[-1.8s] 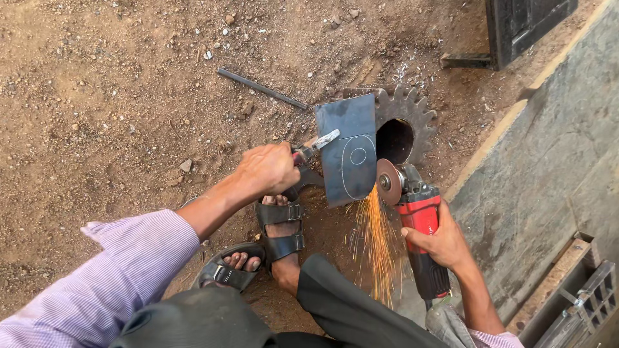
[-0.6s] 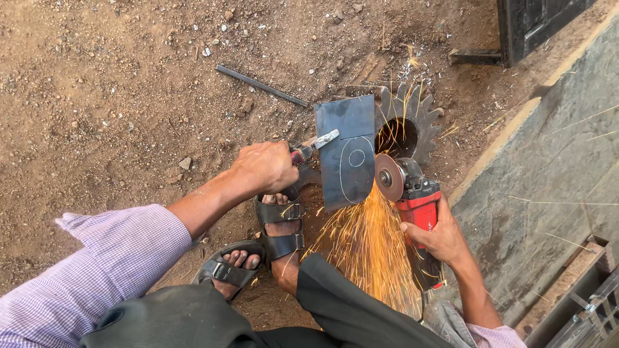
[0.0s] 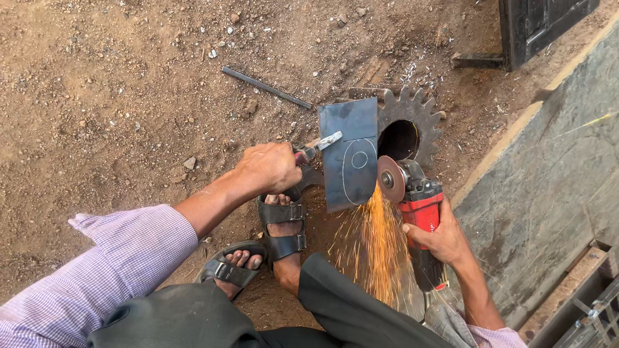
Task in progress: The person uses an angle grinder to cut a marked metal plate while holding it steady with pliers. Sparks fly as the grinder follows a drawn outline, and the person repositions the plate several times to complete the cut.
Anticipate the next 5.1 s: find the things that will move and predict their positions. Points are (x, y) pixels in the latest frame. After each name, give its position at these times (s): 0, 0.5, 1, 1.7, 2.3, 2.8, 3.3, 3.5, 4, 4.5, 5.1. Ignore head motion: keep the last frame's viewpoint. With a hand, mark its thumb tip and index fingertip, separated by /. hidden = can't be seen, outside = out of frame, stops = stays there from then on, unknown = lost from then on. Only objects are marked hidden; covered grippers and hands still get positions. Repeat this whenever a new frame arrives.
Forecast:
red and black angle grinder: (421, 216) (417, 216) (423, 221) (419, 209) (415, 202) (418, 200) (488, 184) (478, 170) (438, 176) (424, 175) (414, 167)
red-handled pliers: (313, 149) (307, 150) (311, 149) (304, 141) (299, 135) (307, 139) (372, 120) (374, 107) (338, 114) (320, 118) (307, 115)
steel plate with chalk outline: (349, 154) (344, 156) (348, 154) (342, 147) (338, 141) (344, 145) (409, 123) (408, 110) (371, 119) (353, 123) (340, 119)
left hand: (297, 165)/(283, 169) (289, 169)/(275, 172) (291, 169)/(279, 169) (282, 162)/(273, 164) (279, 156)/(271, 157) (288, 159)/(275, 160) (356, 137)/(339, 139) (358, 122)/(340, 121) (317, 132)/(305, 135) (302, 135)/(290, 136) (290, 130)/(280, 132)
right hand: (406, 227)/(428, 194) (403, 229)/(425, 197) (408, 234)/(428, 199) (403, 223)/(425, 187) (399, 214)/(420, 183) (401, 213)/(424, 183) (474, 193)/(483, 166) (466, 180)/(475, 154) (425, 186)/(439, 158) (410, 187)/(427, 159) (397, 180)/(416, 151)

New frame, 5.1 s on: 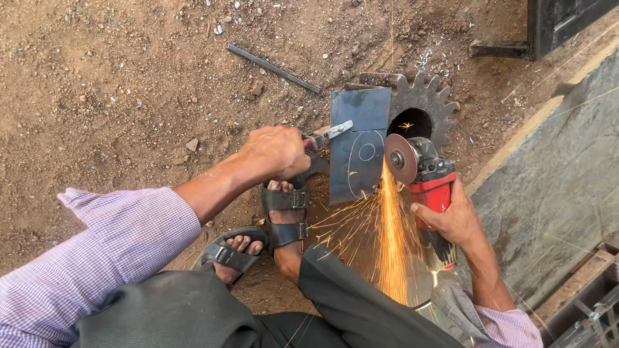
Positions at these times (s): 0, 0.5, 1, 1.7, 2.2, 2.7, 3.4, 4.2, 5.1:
red and black angle grinder: (433, 194) (434, 196) (432, 194) (466, 197) (462, 198) (477, 193) (509, 180) (495, 198) (491, 201)
red-handled pliers: (322, 137) (323, 135) (323, 136) (350, 135) (341, 138) (348, 129) (391, 106) (376, 132) (377, 139)
steel plate with chalk outline: (358, 144) (357, 144) (358, 143) (391, 146) (383, 147) (388, 140) (427, 120) (412, 147) (413, 156)
left hand: (303, 154)/(292, 153) (301, 155)/(289, 156) (304, 154)/(290, 153) (330, 154)/(312, 155) (319, 157)/(304, 157) (326, 149)/(306, 147) (376, 121)/(356, 113) (357, 145)/(335, 143) (364, 152)/(337, 147)
right hand: (415, 207)/(437, 176) (417, 209)/(440, 179) (414, 206)/(440, 177) (448, 209)/(474, 171) (444, 212)/(465, 179) (457, 207)/(478, 167) (497, 192)/(509, 159) (483, 213)/(504, 174) (477, 219)/(507, 174)

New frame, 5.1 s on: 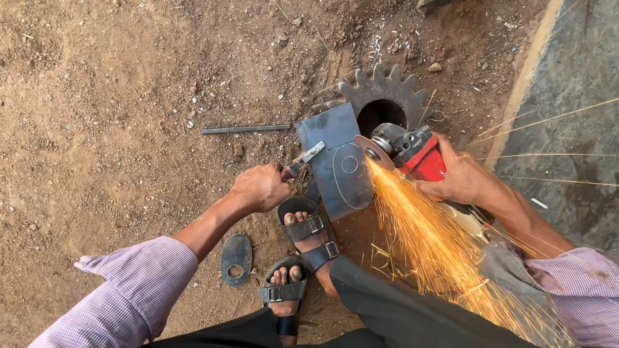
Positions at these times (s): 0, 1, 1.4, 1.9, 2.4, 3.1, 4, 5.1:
red and black angle grinder: (427, 165) (423, 184) (415, 192) (412, 188) (408, 184) (409, 181) (408, 178) (404, 181)
red-handled pliers: (299, 162) (291, 168) (287, 171) (286, 177) (282, 178) (284, 180) (279, 187) (277, 188)
steel plate with chalk outline: (336, 160) (328, 165) (322, 170) (320, 178) (316, 180) (317, 181) (309, 192) (305, 195)
left hand: (287, 180)/(274, 182) (279, 185)/(265, 186) (268, 192)/(260, 201) (270, 194)/(261, 205) (265, 198)/(259, 208) (268, 195)/(262, 201) (264, 200)/(260, 209) (265, 196)/(260, 199)
right hand: (416, 188)/(437, 133) (412, 202)/(425, 160) (402, 209)/(414, 170) (399, 209)/(416, 161) (397, 204)/(417, 152) (398, 201)/(413, 152) (400, 200)/(412, 142) (396, 201)/(406, 142)

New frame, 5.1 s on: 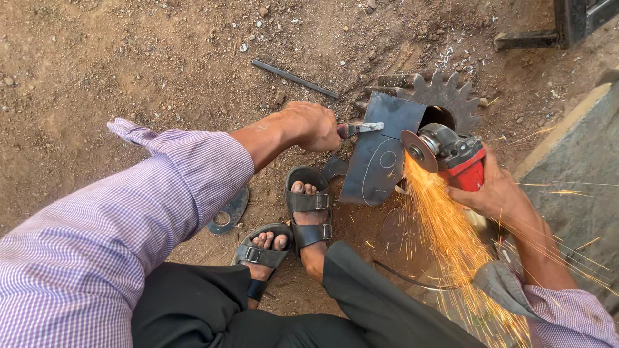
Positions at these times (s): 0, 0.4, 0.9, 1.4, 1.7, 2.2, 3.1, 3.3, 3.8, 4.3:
red and black angle grinder: (466, 177) (466, 177) (465, 178) (484, 198) (467, 208) (460, 204) (463, 193) (463, 195) (467, 198) (465, 191)
steel plate with chalk outline: (380, 148) (380, 149) (380, 151) (395, 145) (396, 145) (391, 144) stops
left hand: (340, 131)/(323, 135) (337, 136)/(322, 142) (340, 139)/(327, 139) (344, 140)/(326, 143) (341, 144)/(324, 146) (335, 145)/(321, 147) stops
right hand: (451, 193)/(483, 141) (448, 194)/(479, 142) (446, 193)/(477, 145) (465, 208)/(487, 176) (452, 217)/(471, 192) (443, 212)/(465, 184) (443, 203)/(470, 174) (446, 206)/(469, 179) (447, 210)/(476, 179) (446, 203)/(473, 170)

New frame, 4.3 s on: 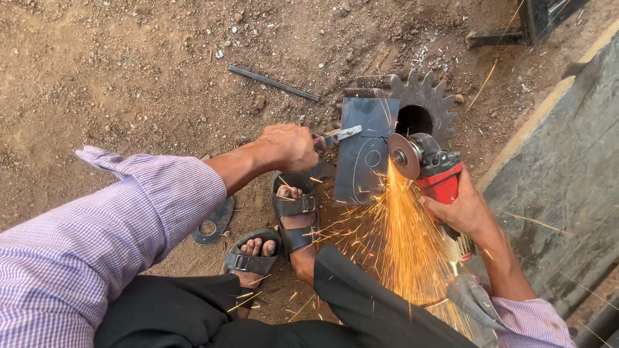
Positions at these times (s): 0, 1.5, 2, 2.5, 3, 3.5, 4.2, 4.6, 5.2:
red and black angle grinder: (441, 188) (449, 184) (447, 176) (443, 169) (439, 193) (442, 196) (436, 174) stops
red-handled pliers: (332, 138) (333, 134) (330, 134) (327, 131) (326, 132) (331, 134) (318, 130) stops
steel plate with chalk outline: (366, 150) (367, 144) (365, 144) (361, 141) (363, 141) (368, 142) (350, 138) stops
left hand: (311, 151)/(300, 152) (312, 148)/(299, 149) (308, 147)/(299, 151) (304, 146)/(295, 151) (306, 149)/(294, 150) (309, 155)/(297, 153) (299, 145)/(290, 150) stops
right hand: (423, 200)/(448, 167) (433, 196)/(450, 169) (428, 191)/(450, 154) (430, 186)/(456, 139) (422, 204)/(441, 173) (425, 206)/(447, 177) (416, 186)/(449, 142) (415, 191)/(444, 154) (420, 190)/(448, 152)

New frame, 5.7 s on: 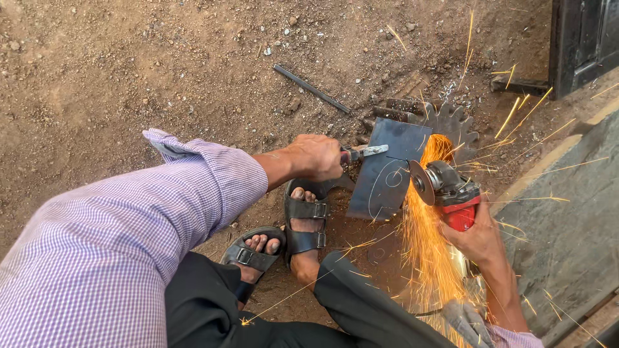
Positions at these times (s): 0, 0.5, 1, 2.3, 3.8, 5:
red-handled pliers: (357, 154) (357, 153) (353, 151) (363, 149) (348, 148) (344, 144)
steel plate with chalk outline: (388, 168) (387, 169) (383, 168) (390, 167) (371, 167) (369, 162)
left hand: (340, 162)/(326, 164) (339, 163)/(327, 166) (333, 160)/(325, 157) (341, 158)/(333, 156) (327, 154)/(318, 157) (326, 152)/(315, 154)

